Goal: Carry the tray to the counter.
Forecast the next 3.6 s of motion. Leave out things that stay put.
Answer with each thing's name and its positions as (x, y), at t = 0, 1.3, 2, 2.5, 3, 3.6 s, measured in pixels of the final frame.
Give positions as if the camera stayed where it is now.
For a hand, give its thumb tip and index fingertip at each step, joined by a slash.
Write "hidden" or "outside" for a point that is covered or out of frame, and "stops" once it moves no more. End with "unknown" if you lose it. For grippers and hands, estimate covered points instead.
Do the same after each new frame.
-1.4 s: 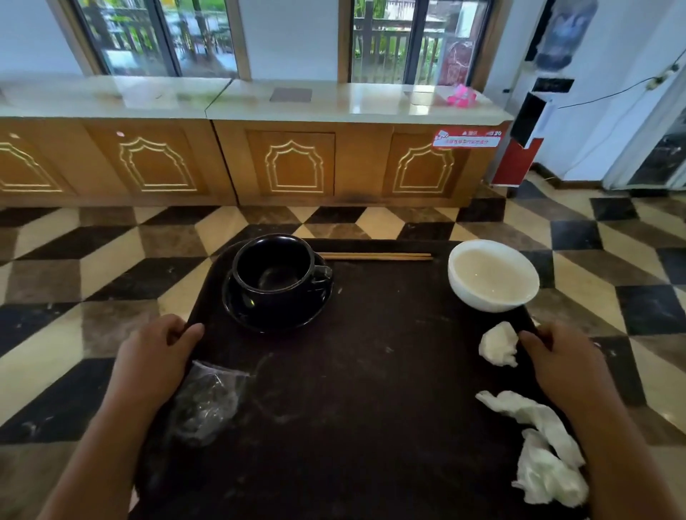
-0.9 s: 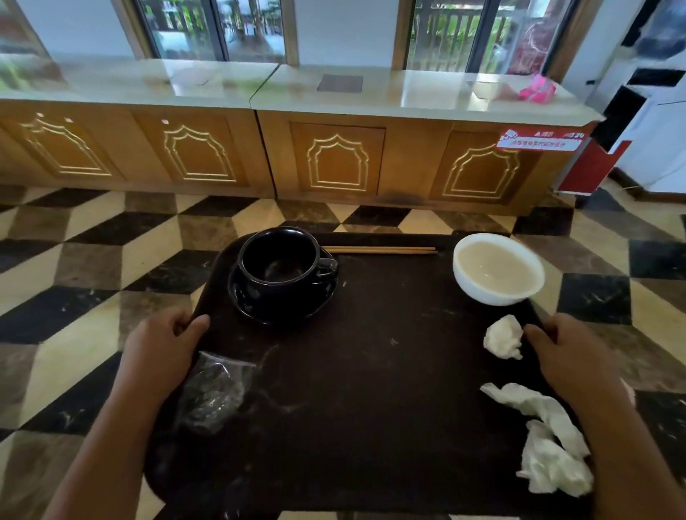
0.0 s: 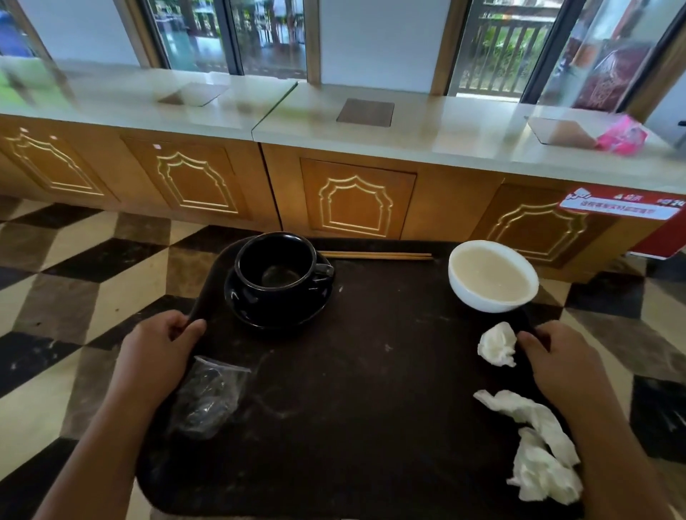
dark brown serving tray: (360, 375) (372, 141) (380, 112) (370, 111) (366, 121) (364, 124)
left hand: (204, 323)/(200, 336) (304, 124)/(302, 129) (324, 100)/(322, 105) (324, 101)/(323, 104) (326, 113)/(324, 116) (326, 116)/(324, 120)
right hand: (522, 331)/(527, 341) (442, 127)/(445, 133) (437, 102)/(439, 107) (421, 107)/(421, 111) (412, 122)/(413, 124) (410, 125)/(410, 126)

